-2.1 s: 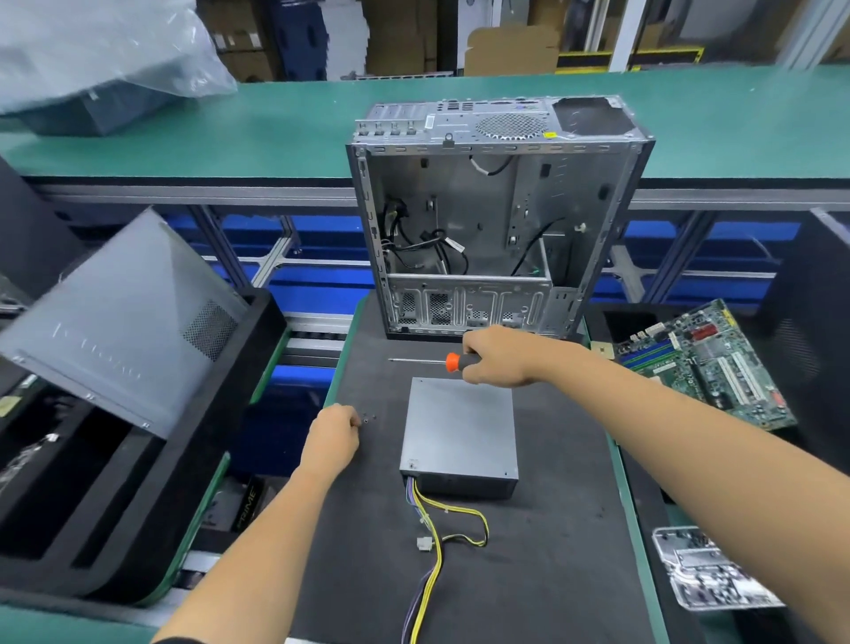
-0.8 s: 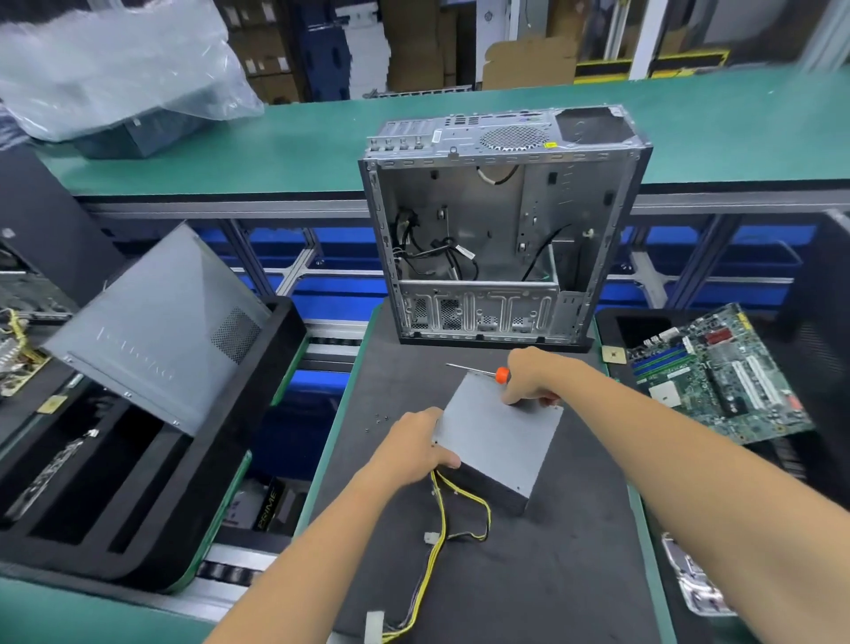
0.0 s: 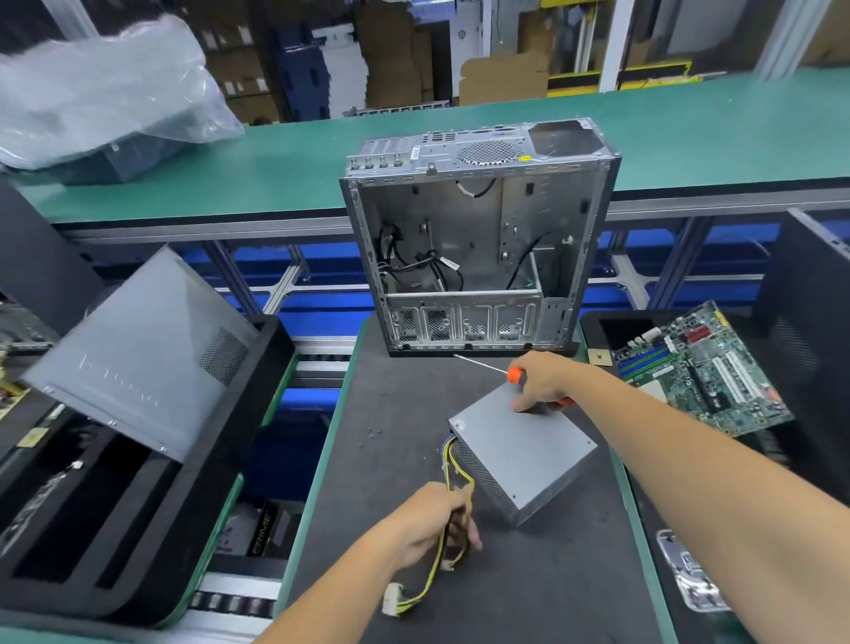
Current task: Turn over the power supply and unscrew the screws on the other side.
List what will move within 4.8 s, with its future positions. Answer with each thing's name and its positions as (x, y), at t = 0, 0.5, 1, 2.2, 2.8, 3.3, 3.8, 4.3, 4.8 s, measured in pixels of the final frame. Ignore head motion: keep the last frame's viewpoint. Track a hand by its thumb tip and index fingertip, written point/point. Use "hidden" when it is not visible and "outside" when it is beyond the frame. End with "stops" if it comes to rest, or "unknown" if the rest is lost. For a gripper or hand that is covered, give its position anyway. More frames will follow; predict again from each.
gray metal power supply with cables: (522, 450) (529, 451) (528, 448) (507, 443) (507, 446) (508, 445) (507, 449) (500, 422) (502, 421)
orange and black screwdriver: (514, 374) (518, 375) (546, 378) (572, 430) (557, 413) (554, 448) (566, 400) (537, 368) (474, 338)
left hand: (472, 488)/(469, 510) (523, 442)/(487, 450) (482, 494)/(468, 446) (479, 358)/(487, 356) (484, 392)/(451, 378) (483, 496)/(453, 417) (466, 426)/(448, 452) (453, 385)/(432, 417) (445, 384)/(428, 359)
right hand: (515, 404)/(515, 386) (527, 405)/(531, 385) (540, 412)/(566, 393) (546, 453)/(555, 459) (548, 446)/(568, 438) (552, 508)/(565, 461) (539, 424)/(568, 438) (544, 384)/(560, 387) (474, 334)/(487, 310)

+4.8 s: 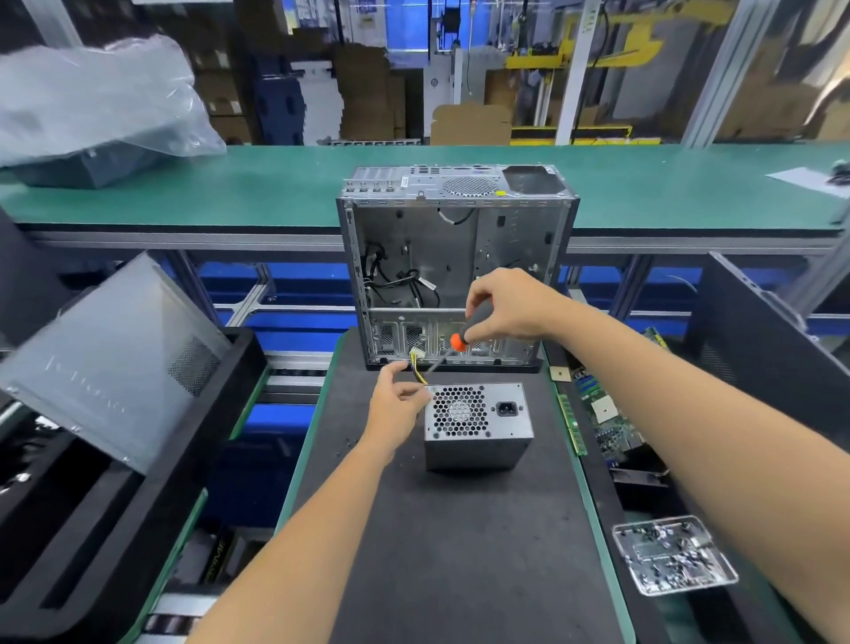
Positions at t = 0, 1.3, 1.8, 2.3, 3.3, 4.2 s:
orange and black screwdriver: (458, 343) (452, 339) (446, 342) (432, 340) (434, 338) (442, 335)
left hand: (426, 389)/(411, 366) (431, 385)/(436, 384) stops
right hand: (459, 338)/(470, 318) (447, 320)/(459, 310) (427, 304)/(457, 313) (442, 323)/(426, 329) (402, 294)/(440, 302) (413, 285)/(445, 296)

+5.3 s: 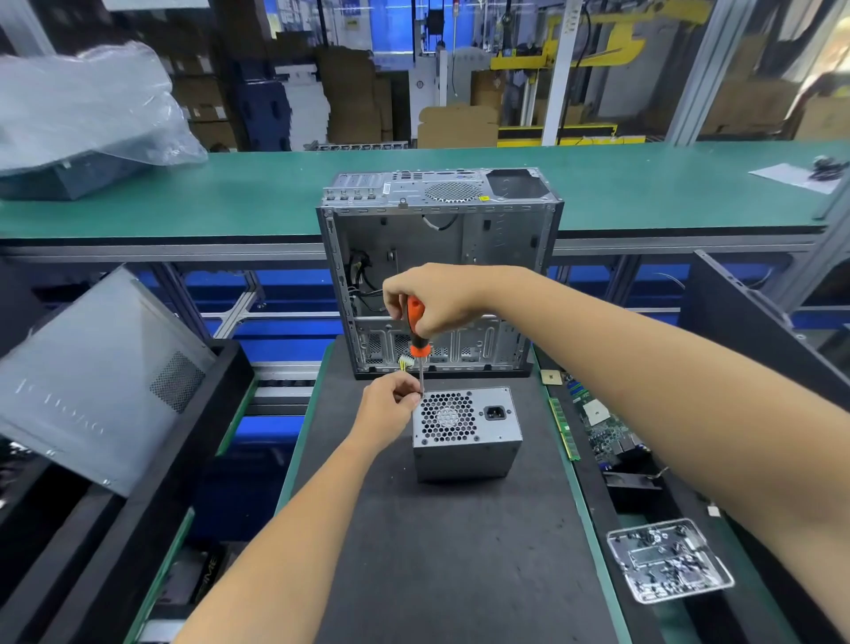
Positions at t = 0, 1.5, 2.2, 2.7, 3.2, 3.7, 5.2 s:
orange and black screwdriver: (420, 345) (429, 346) (429, 346) (434, 342) (449, 344) (407, 352) (389, 355)
small silver screw: (424, 394) (424, 394) (424, 394) (423, 391) (412, 380) hidden hidden
left hand: (414, 395)/(423, 393) (416, 392)/(421, 391) (418, 394)/(422, 393) (423, 393)/(417, 397) (404, 386)/(408, 387) (334, 413)/(350, 418) (318, 408)/(312, 394)
right hand: (418, 329)/(403, 317) (420, 328)/(422, 318) (435, 327)/(417, 320) (431, 325)/(425, 311) (456, 331)/(460, 314) (404, 346)/(434, 349) (390, 356)/(400, 347)

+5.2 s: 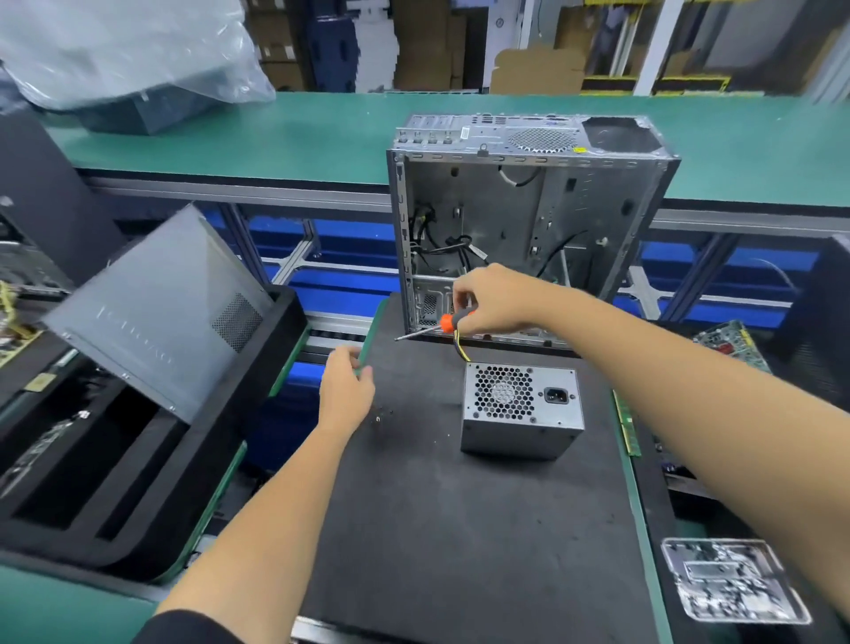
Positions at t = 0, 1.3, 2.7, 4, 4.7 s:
orange and black screwdriver: (448, 323) (559, 317) (551, 317) (561, 318) (548, 319)
left hand: (368, 367)/(363, 352) (525, 364)/(530, 364) (512, 360)/(529, 364) stops
right hand: (449, 324)/(461, 315) (557, 288)/(577, 280) (549, 297)/(533, 283) (556, 266)/(580, 275) (524, 275)/(532, 262)

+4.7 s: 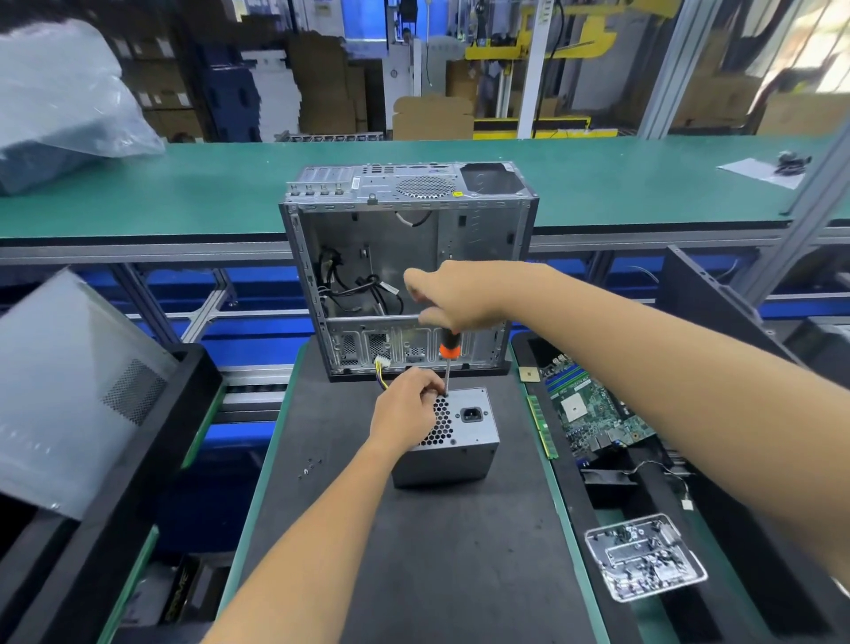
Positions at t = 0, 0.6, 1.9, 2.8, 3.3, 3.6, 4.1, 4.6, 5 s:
right hand: (422, 310)/(429, 297) (429, 311)/(445, 306) (421, 307)/(448, 307) (439, 314)/(446, 308) (457, 327)/(435, 320) (454, 316)/(450, 320) (454, 333)/(451, 323) (431, 315)/(456, 317) (443, 315)/(466, 314)

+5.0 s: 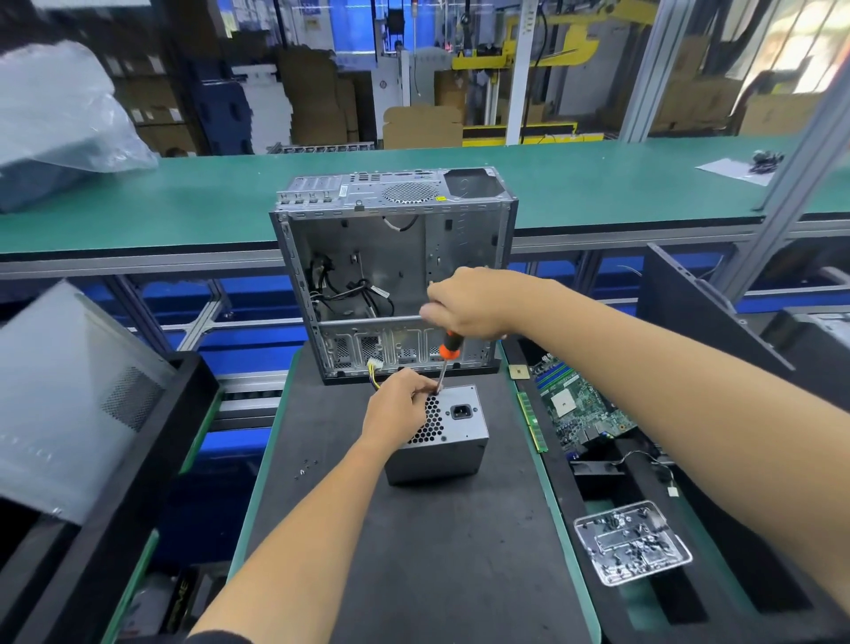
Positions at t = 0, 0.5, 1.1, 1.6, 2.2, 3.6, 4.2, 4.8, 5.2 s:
orange and black screwdriver: (450, 348) (447, 351) (448, 351) (440, 348) (451, 354) (440, 341) (353, 370) (329, 384) (349, 387)
small silver screw: (438, 392) (438, 394) (438, 392) (438, 391) (439, 391) (400, 365) hidden hidden hidden
left hand: (420, 388)/(441, 386) (430, 392)/(443, 390) (435, 392)/(441, 389) (435, 392)/(441, 391) (438, 392)/(443, 389) (398, 369)/(400, 373) (288, 443)/(300, 440) (292, 468)/(298, 462) (319, 421)/(300, 398)
right hand: (428, 312)/(450, 311) (432, 315)/(442, 314) (458, 336)/(440, 329) (448, 329)/(427, 324) (429, 319)/(454, 323) (448, 319)/(464, 335) (359, 378)/(376, 377) (336, 388)/(353, 387) (363, 390)/(370, 388)

